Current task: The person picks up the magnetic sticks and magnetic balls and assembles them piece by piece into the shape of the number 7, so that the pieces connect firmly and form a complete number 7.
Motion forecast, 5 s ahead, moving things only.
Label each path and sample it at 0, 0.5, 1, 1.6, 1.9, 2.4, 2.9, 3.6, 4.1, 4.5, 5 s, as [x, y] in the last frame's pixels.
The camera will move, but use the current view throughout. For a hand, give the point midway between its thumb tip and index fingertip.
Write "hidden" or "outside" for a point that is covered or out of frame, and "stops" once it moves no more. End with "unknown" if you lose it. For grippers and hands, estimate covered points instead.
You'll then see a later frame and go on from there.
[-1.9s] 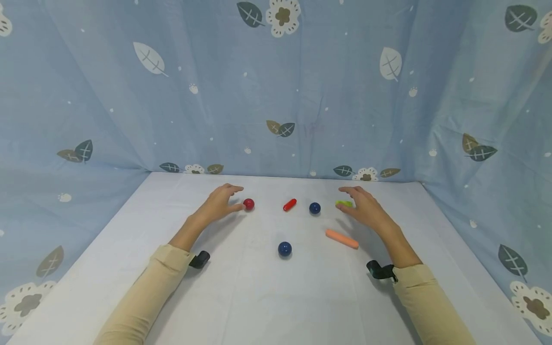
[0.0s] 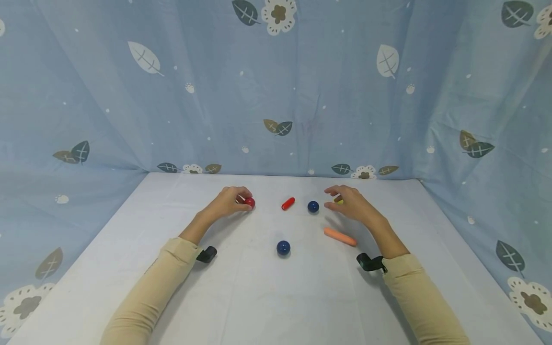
right hand: [324, 199] [322, 198] [318, 197] [306, 196] [300, 197] [295, 197] [290, 199] stops

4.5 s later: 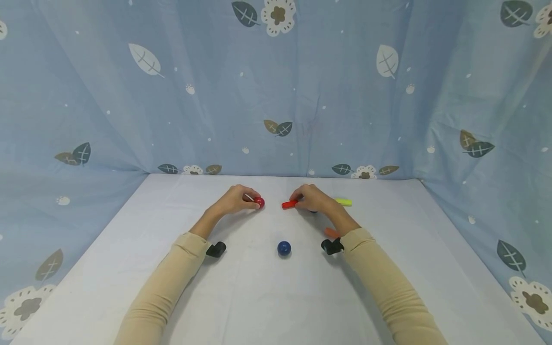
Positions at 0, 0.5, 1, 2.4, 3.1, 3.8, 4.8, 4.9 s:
red magnetic ball: [260, 202] [261, 202] [263, 201] [270, 198] stops
left hand: [257, 203] [259, 203] [261, 202] [268, 199] stops

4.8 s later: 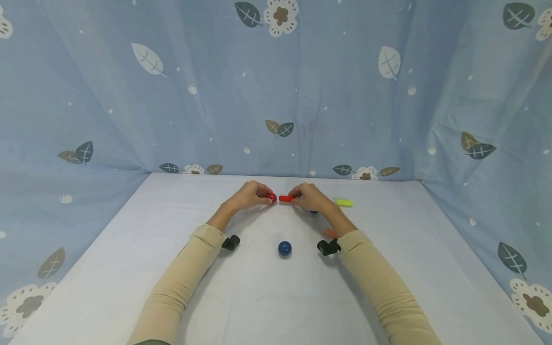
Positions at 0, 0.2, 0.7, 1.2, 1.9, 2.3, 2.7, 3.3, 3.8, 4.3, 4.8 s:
right hand: [288, 201] [287, 201] [286, 200] [286, 201] [287, 200] [291, 199] [293, 201] [302, 200] [311, 202] [314, 204] [315, 207]

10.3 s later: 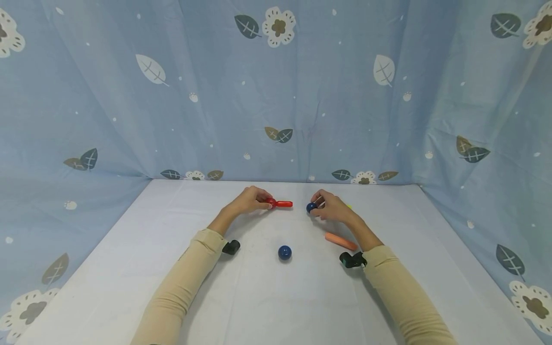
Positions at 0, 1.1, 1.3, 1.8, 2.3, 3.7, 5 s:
dark blue magnetic ball: [311, 208] [307, 207] [307, 206] [305, 206] [303, 206] [299, 205] [298, 204]
right hand: [310, 209] [306, 208] [305, 208] [303, 207] [301, 207] [297, 206] [296, 205]

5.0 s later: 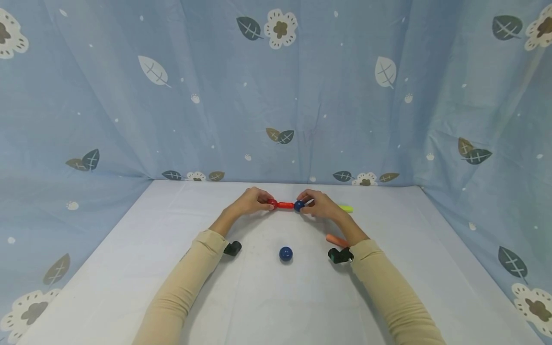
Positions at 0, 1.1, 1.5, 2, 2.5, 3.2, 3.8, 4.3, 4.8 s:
right hand: [297, 207] [305, 205] [316, 204] [330, 204] [341, 207] [347, 206] [346, 209] [343, 209] [341, 210]

